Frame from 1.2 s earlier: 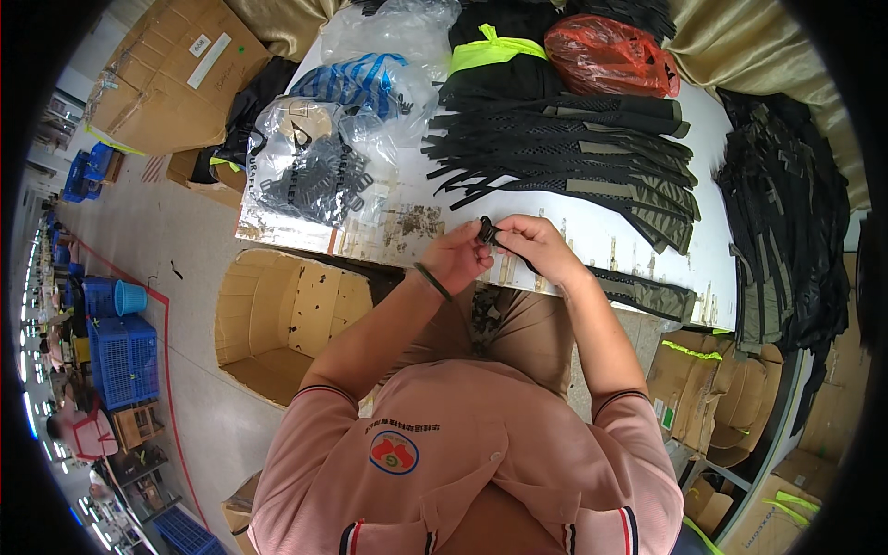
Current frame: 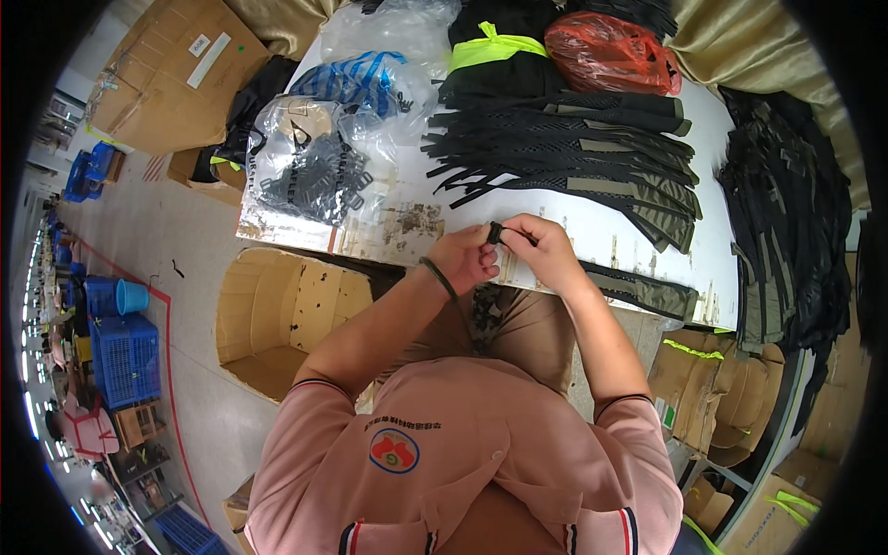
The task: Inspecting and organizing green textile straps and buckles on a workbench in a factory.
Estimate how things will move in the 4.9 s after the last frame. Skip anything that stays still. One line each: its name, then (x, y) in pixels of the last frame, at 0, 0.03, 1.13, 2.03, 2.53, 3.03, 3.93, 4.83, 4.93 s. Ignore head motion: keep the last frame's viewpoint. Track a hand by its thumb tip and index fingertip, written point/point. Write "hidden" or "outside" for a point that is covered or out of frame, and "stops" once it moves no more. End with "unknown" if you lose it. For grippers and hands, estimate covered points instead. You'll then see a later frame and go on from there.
olive and black mesh strap: (610, 283) (610, 281) (614, 284) (614, 287) (616, 287) (613, 285) (612, 277) (601, 271) (590, 268)

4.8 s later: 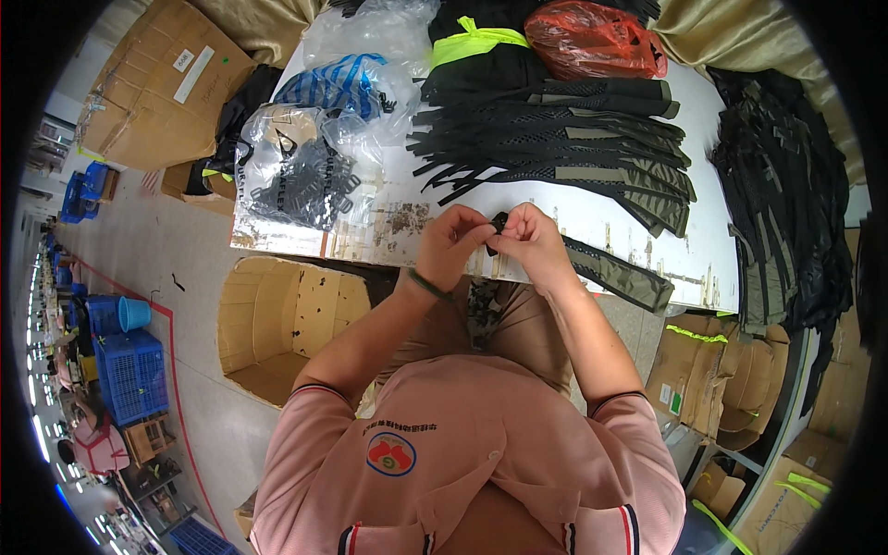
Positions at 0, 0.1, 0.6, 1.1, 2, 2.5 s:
olive and black mesh strap: (597, 265) (586, 262) (546, 266) (552, 269) (545, 269) (538, 265)
black plastic buckle: (499, 222) (490, 220) (498, 232) (468, 232) (421, 232) hidden
olive and black mesh strap: (558, 173) (558, 173) hidden hidden (602, 187) (581, 224)
left hand: (487, 231)/(484, 225) (478, 237)/(477, 227) (507, 247)/(506, 236) (514, 257)/(508, 244) (477, 279)/(478, 252) (473, 215)/(473, 211)
right hand: (491, 240)/(508, 230) (488, 239)/(505, 229) (517, 223)/(510, 227) (511, 227)/(513, 233) (560, 185)/(559, 172) (567, 228)/(575, 216)

